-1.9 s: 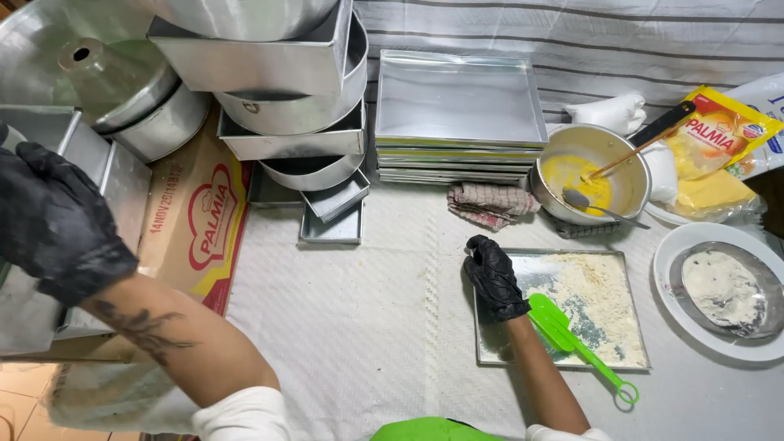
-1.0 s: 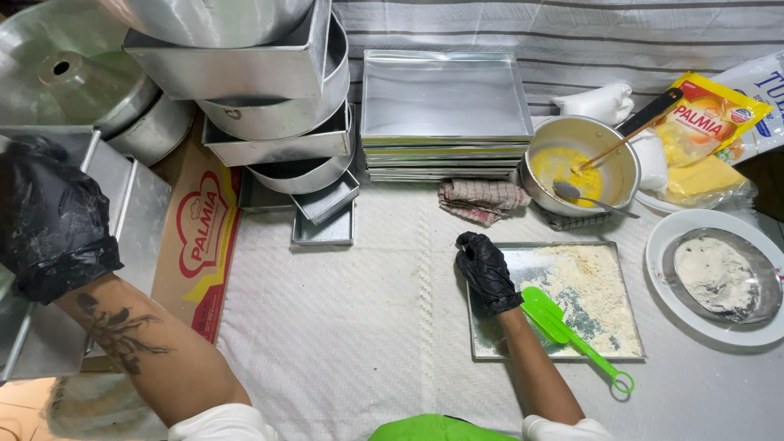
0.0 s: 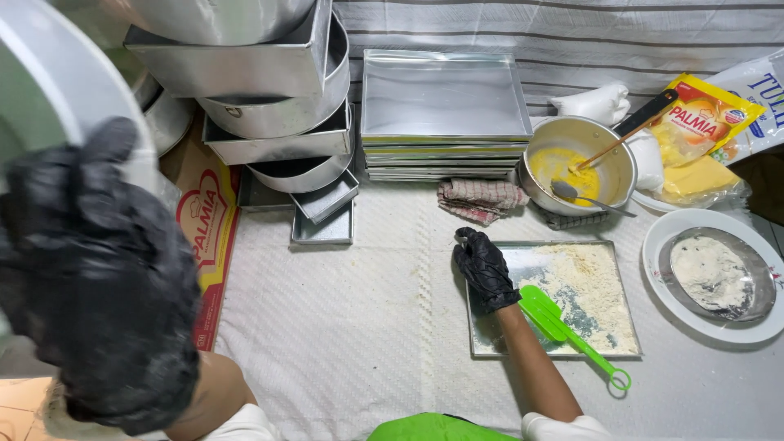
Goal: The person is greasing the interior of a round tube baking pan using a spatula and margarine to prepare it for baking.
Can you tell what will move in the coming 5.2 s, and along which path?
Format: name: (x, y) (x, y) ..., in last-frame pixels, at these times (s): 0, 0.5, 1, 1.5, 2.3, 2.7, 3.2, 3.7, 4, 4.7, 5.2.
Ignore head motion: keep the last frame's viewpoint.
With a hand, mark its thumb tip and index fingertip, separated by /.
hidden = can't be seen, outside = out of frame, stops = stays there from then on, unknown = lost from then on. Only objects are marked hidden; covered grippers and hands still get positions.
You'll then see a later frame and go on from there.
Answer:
round aluminium tube pan: (43, 123) (444, 221) (463, 236) (425, 235) (389, 253) (394, 254) (409, 249) (418, 254) (426, 255) (435, 259) (438, 255)
green plastic spatula: (559, 330) (559, 330) (559, 330) (548, 311) (458, 307) (476, 208) (480, 210) (461, 236) (447, 234) (455, 223) (455, 220)
shallow metal tray with flour: (551, 300) (551, 300) (551, 300) (551, 300) (503, 281) (484, 281) stops
left hand: (92, 202)/(74, 163) (440, 303)/(452, 258) (434, 242)/(411, 199) (377, 228)/(357, 200) (342, 241)/(320, 211) (353, 235)/(332, 209) (372, 225)/(353, 205) (384, 225)/(371, 203) (404, 232)/(391, 210) (412, 220)/(413, 202) (420, 214)/(413, 201)
right hand: (458, 245)/(457, 230) (546, 209)/(524, 195) (514, 259)/(513, 247) (542, 326)/(553, 300) (429, 257)/(443, 242) (469, 218)/(487, 201) (481, 220)/(498, 193) (464, 252)/(479, 228) (455, 241)/(462, 222) (455, 229)/(461, 212) (451, 225)/(461, 207)

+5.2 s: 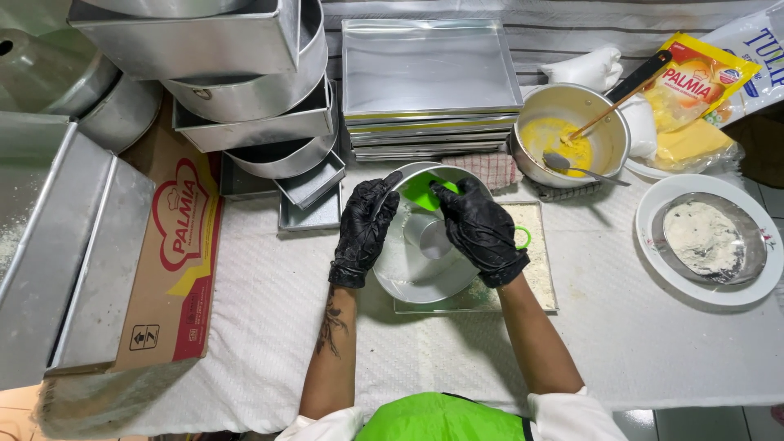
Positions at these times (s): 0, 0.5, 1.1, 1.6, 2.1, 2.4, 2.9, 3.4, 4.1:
round aluminium tube pan: (428, 233) (427, 231) (415, 240) (412, 226) (415, 223) (416, 222) (415, 221) (413, 224) (419, 220)
green plastic spatula: (429, 191) (434, 190) (416, 206) (456, 213) (438, 184) (447, 186) (444, 185) (437, 182) (461, 182)
left hand: (406, 191)/(399, 178) (408, 191)/(399, 180) (372, 198)/(370, 189) (375, 193)/(368, 178) (395, 190)/(376, 177) (394, 190)/(379, 176) (394, 187)/(380, 174) (390, 184)/(377, 169) (416, 179)/(402, 158)
right hand: (440, 201)/(450, 182) (431, 208)/(446, 185) (441, 229)/(434, 199) (482, 238)/(488, 223) (448, 219)/(464, 202) (462, 220)/(462, 204) (458, 222)/(451, 202) (456, 219)/(447, 197) (487, 215)/(485, 203)

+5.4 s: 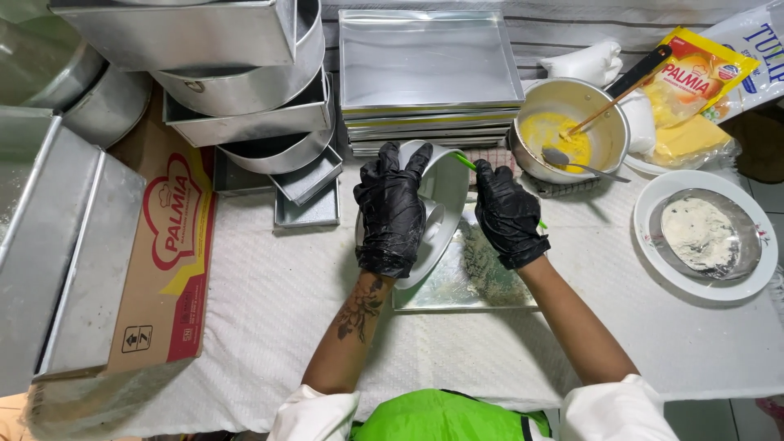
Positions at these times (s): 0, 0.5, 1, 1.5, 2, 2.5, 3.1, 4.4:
round aluminium tube pan: (426, 216) (435, 214) (417, 211) (418, 222) (424, 226) (423, 237) (424, 223) (432, 225)
green plastic spatula: (467, 163) (462, 190) (460, 203) (461, 215) (465, 207) (415, 200) (456, 181) (467, 213)
left hand: (413, 182)/(428, 147) (416, 191)/(434, 155) (384, 188)/(394, 153) (388, 179)/(380, 169) (387, 182)/(384, 172) (392, 181)/(388, 174) (398, 186)/(389, 168) (389, 188)/(385, 173)
right hand: (480, 193)/(479, 168) (481, 227)/(481, 205) (478, 234)/(477, 214) (481, 244)/(476, 231) (480, 228)/(488, 211) (450, 225)/(445, 208) (475, 216)/(480, 188) (499, 237)/(510, 219)

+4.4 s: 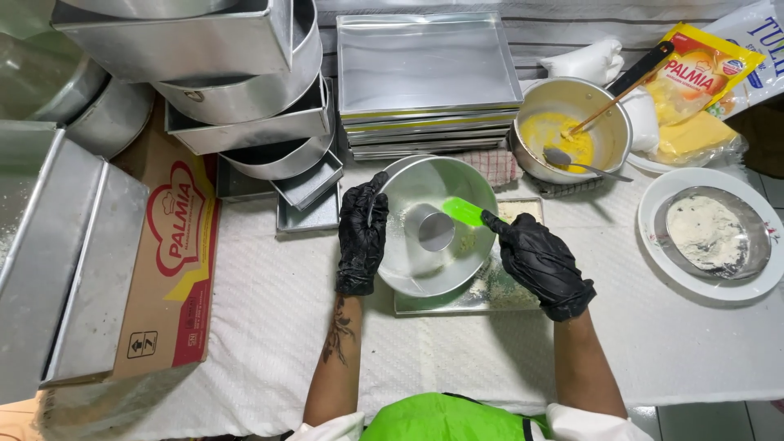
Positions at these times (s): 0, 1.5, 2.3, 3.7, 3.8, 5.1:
round aluminium tube pan: (432, 227) (436, 234) (439, 234) (411, 225) (413, 226) (447, 245)
green plastic spatula: (469, 214) (454, 187) (442, 197) (466, 217) (470, 220) (455, 201)
left hand: (389, 191)/(385, 175) (401, 188)/(403, 180) (413, 192)/(408, 180) (360, 195)/(353, 189) (365, 193)/(356, 184) (387, 247)/(378, 216)
right hand: (502, 238)/(512, 219) (465, 205)/(476, 181) (456, 200)/(462, 183) (488, 225)/(492, 201) (488, 220)/(493, 199) (477, 202)/(481, 188)

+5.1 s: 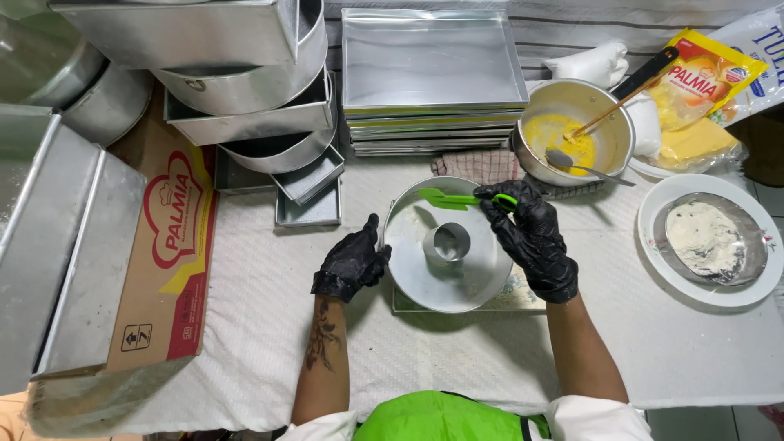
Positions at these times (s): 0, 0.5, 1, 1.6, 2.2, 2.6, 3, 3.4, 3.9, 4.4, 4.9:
green plastic spatula: (459, 200) (425, 282) (415, 254) (411, 277) (441, 200) (429, 295) (416, 249) (442, 269) (415, 232) (446, 303) (428, 286)
left hand: (388, 245)/(379, 212) (416, 189)/(417, 186) (420, 186)/(420, 191) (397, 200)/(398, 189) (389, 225)/(391, 206) (410, 191)/(411, 178) (416, 191)/(420, 181) (393, 211)/(399, 192) (396, 212)/(399, 189) (403, 202)/(411, 185) (404, 200)/(408, 185)
right hand: (482, 201)/(486, 188) (416, 283)/(411, 275) (416, 272)/(408, 258) (415, 291)/(404, 280) (431, 224)/(433, 196) (424, 307)/(421, 290) (410, 269)/(405, 247) (433, 271)/(423, 252) (417, 257)/(408, 241) (433, 311)/(433, 294) (416, 288)/(418, 271)

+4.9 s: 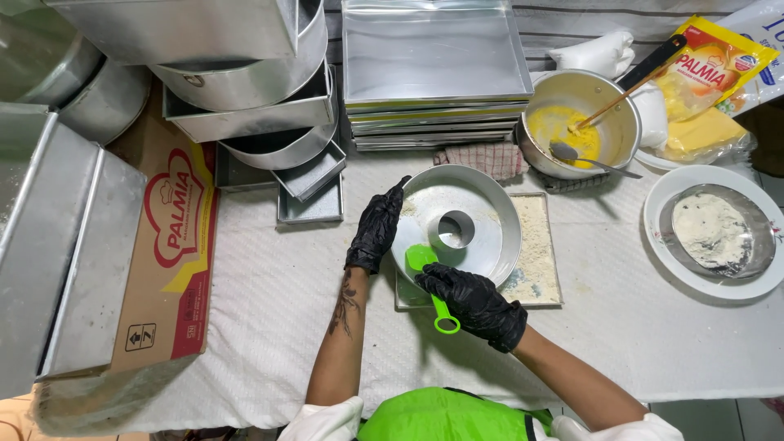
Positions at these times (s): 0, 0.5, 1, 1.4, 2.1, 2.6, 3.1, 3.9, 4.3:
green plastic spatula: (431, 284) (424, 207) (424, 272) (416, 242) (432, 280) (417, 244) (463, 194) (417, 267) (425, 210)
left hand: (406, 197)/(410, 182) (410, 206)/(409, 192) (412, 196)/(412, 189) (412, 203)/(410, 201) (407, 186)/(409, 172) (422, 179)/(428, 176) (398, 206)/(398, 196) (415, 180)/(417, 174) (410, 190)/(411, 182)
right hand: (419, 286)/(421, 270) (421, 222)/(417, 202) (416, 277)/(411, 265) (416, 260)/(405, 241) (424, 279)/(421, 266) (415, 256)/(409, 243) (450, 205)/(449, 184) (403, 276)/(408, 263) (427, 216)/(424, 200)

